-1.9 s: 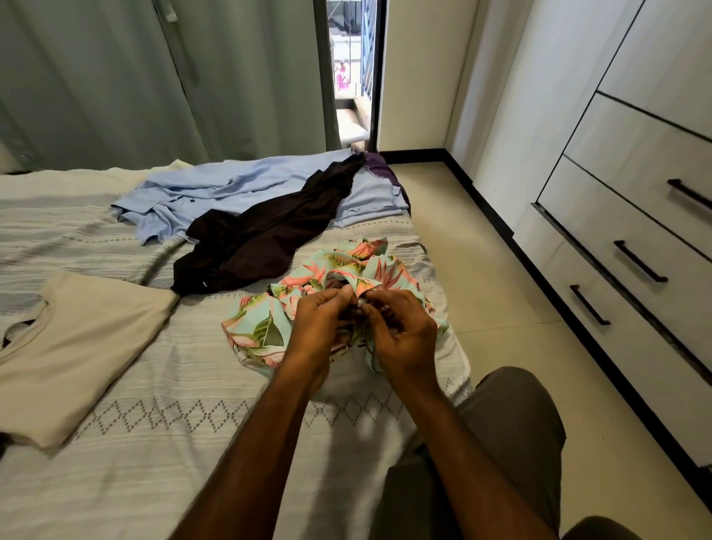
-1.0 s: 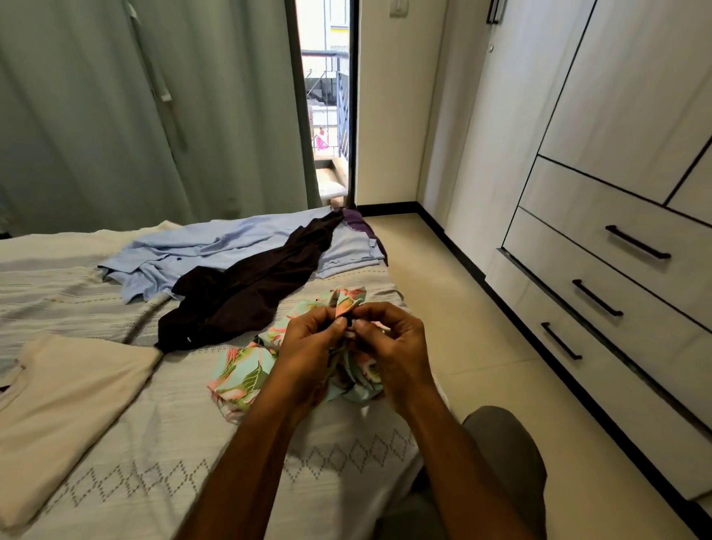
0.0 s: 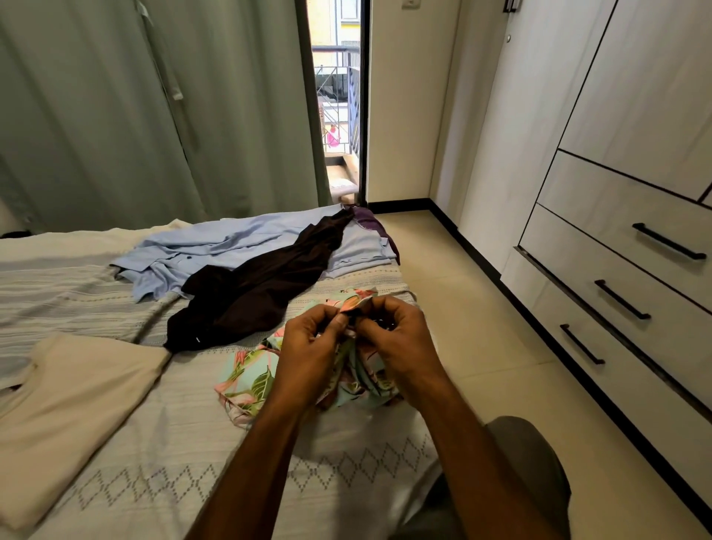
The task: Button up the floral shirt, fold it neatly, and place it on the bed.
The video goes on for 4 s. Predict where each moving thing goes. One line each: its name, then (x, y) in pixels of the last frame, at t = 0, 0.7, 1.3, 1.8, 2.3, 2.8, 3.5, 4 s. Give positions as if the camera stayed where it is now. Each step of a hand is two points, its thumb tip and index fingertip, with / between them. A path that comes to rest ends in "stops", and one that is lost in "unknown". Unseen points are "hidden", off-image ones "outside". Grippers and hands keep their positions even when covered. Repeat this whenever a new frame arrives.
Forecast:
floral shirt: (334, 362) (319, 346) (326, 351) (319, 355) (345, 355) (339, 342) (329, 325) (346, 317)
left hand: (340, 313)/(356, 316) (335, 315)/(350, 315) (340, 331)/(349, 339) (353, 325)/(364, 335) (365, 305)/(362, 300) (340, 275)/(330, 281) (284, 209)/(282, 208) (343, 360)/(348, 345)
right hand: (357, 316)/(350, 308) (348, 322)/(363, 312) (349, 342)/(347, 332) (362, 331)/(372, 326) (383, 286)/(376, 282) (394, 249)/(403, 244) (391, 229)/(392, 232) (350, 352)/(349, 350)

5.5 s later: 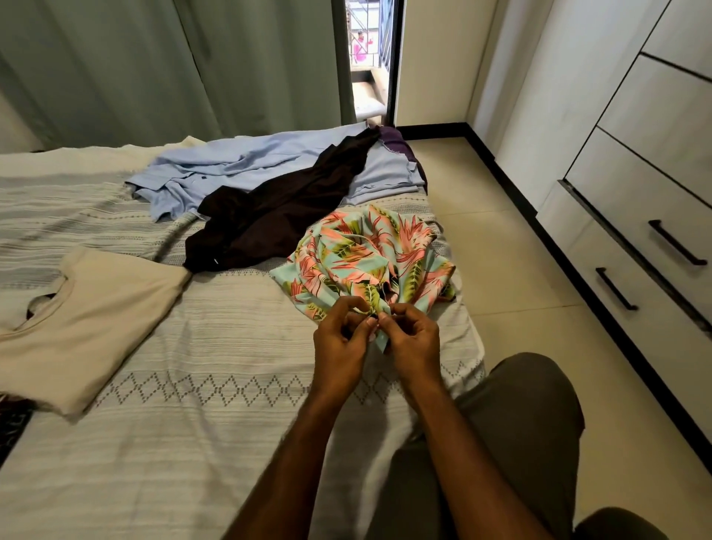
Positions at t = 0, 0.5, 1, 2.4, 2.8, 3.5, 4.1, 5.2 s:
left hand: (371, 319)/(370, 306) (366, 313)/(366, 307) (369, 309)/(369, 308) (369, 306)/(381, 310) (363, 303)/(375, 311) (367, 303)/(372, 310) (367, 297)/(375, 300) (372, 263)/(362, 245)
right hand: (381, 313)/(383, 309) (382, 314)/(383, 305) (377, 313)/(381, 303) (378, 315)/(381, 302) (371, 317)/(375, 306) (381, 312)/(381, 306) (373, 319)/(379, 298) (412, 247)/(403, 253)

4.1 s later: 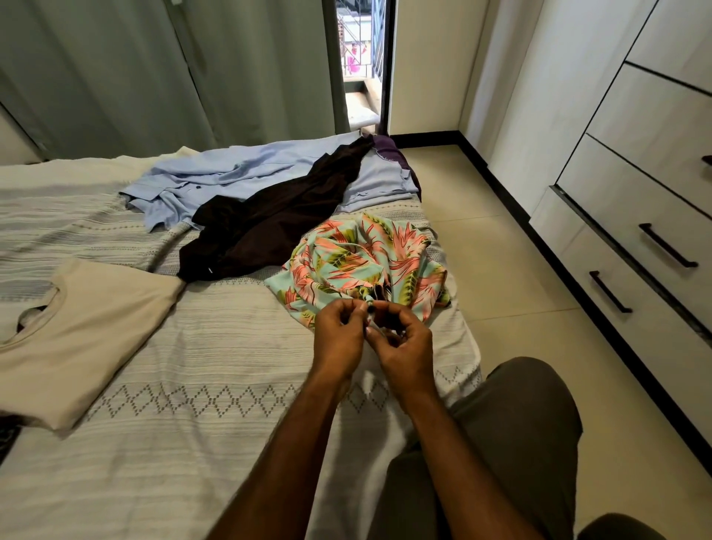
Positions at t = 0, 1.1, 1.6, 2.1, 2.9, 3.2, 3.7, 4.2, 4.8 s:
floral shirt: (360, 269) (355, 264) (377, 275) (365, 275) stops
left hand: (362, 304)/(370, 307) (365, 270)/(356, 252) (347, 233)/(348, 230) (321, 235)/(321, 231) (357, 338)/(369, 327) (365, 338)/(368, 322) (360, 330)/(363, 319) (363, 333)/(366, 326) (356, 325)/(363, 318)
right hand: (368, 326)/(373, 305) (404, 254)/(396, 260) (447, 237)/(446, 229) (452, 233)/(447, 236) (380, 332)/(378, 331) (378, 337)/(376, 332) (372, 333)/(367, 331) (373, 338)/(372, 334) (383, 328)/(383, 324)

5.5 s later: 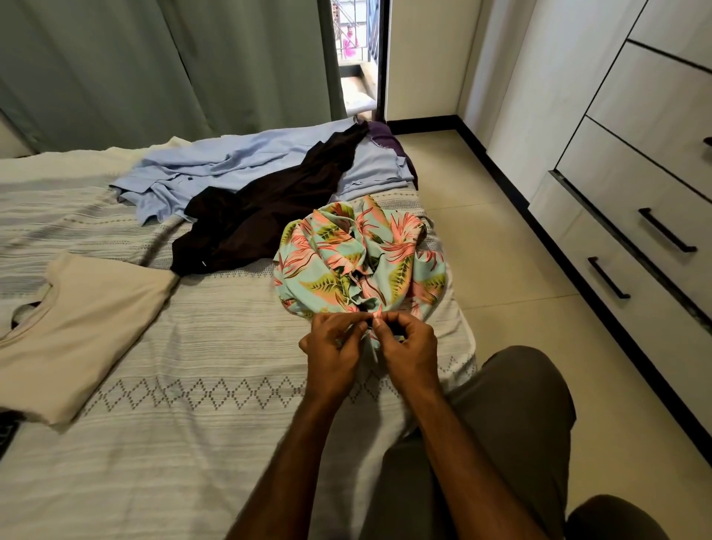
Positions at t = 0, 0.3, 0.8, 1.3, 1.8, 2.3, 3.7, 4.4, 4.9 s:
floral shirt: (359, 261) (360, 259) (359, 260) (359, 261) (359, 260) (362, 260) (363, 260) (360, 265) (357, 233)
left hand: (363, 323)/(368, 310) (363, 318)/(364, 310) (362, 318)/(365, 313) (365, 314)/(369, 308) (374, 315)/(389, 292) (381, 319)/(384, 310) (362, 299)/(357, 305) (377, 335)/(371, 324) (267, 161)/(265, 162)
right hand: (376, 317)/(374, 318) (373, 318)/(371, 315) (366, 320)/(371, 308) (371, 317)/(374, 307) (377, 321)/(378, 309) (396, 314)/(395, 305) (406, 311)/(405, 304) (408, 303)/(402, 317) (439, 189)/(431, 209)

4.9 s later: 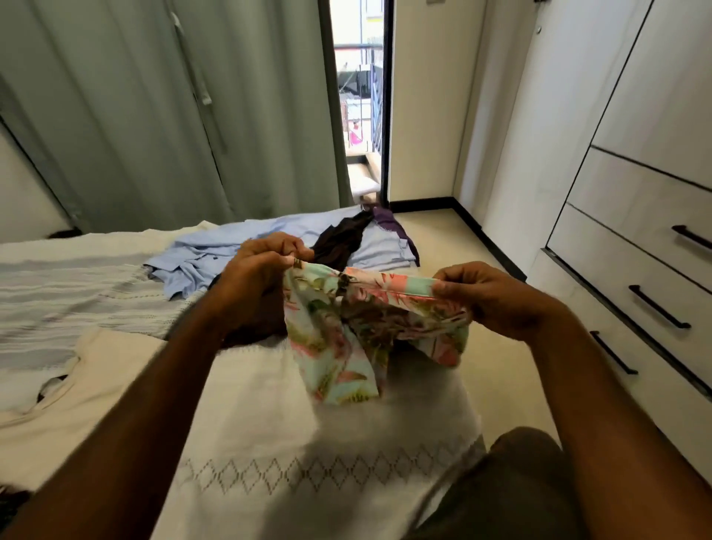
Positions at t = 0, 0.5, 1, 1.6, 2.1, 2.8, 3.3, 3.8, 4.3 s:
floral shirt: (367, 323) (359, 279) (374, 351) (371, 352) (364, 353) (363, 351) (375, 345) stops
left hand: (295, 264)/(293, 264) (308, 241)/(313, 231) (346, 444)/(352, 420) (369, 429)/(362, 430) (358, 410)/(356, 412) (350, 398)/(358, 394) (356, 397)/(365, 397) (369, 390)/(375, 398) (361, 395)/(368, 403)
right hand: (436, 287)/(429, 302) (413, 226)/(412, 226) (372, 420)/(370, 427) (367, 419)/(367, 418) (378, 407)/(378, 409) (362, 398)/(362, 389) (367, 398)/(373, 399) (376, 402)/(374, 393) (377, 405)/(373, 405)

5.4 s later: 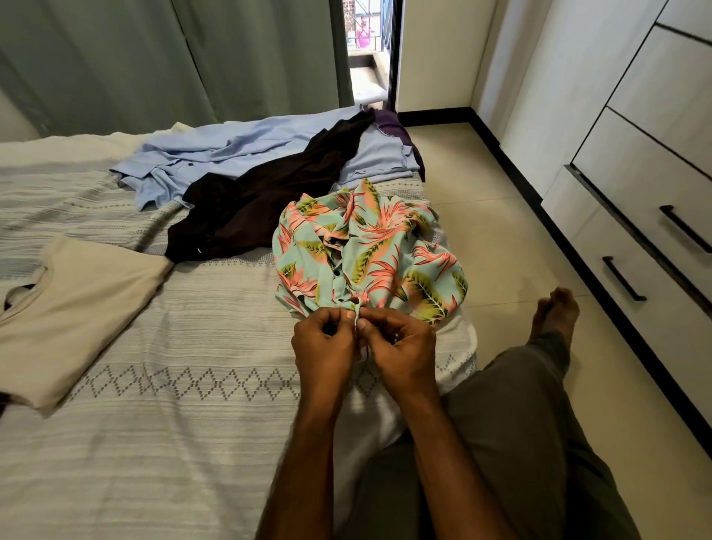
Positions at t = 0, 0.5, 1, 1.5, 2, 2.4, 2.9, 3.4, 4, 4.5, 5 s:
floral shirt: (365, 254) (365, 256) (368, 257) (369, 248) (357, 242) (369, 243) (362, 199) (359, 221) (363, 228) (364, 235) (366, 233)
left hand: (348, 313)/(356, 319) (356, 314)/(364, 326) (359, 315)/(368, 316) (359, 268)/(366, 282) (353, 252)/(353, 254) (316, 219)/(323, 206) (278, 106)/(283, 113) (359, 294)/(358, 288) (358, 304)/(357, 300) (369, 304)/(369, 302) (368, 302)/(374, 305)
right hand: (363, 322)/(362, 304) (357, 327)/(356, 316) (369, 321)/(367, 315) (370, 301)/(389, 285) (389, 237)/(407, 213) (444, 193)/(440, 192) (438, 102)/(432, 109) (366, 297)/(371, 287) (390, 299)/(392, 299) (382, 306)/(384, 308) (381, 305)/(378, 301)

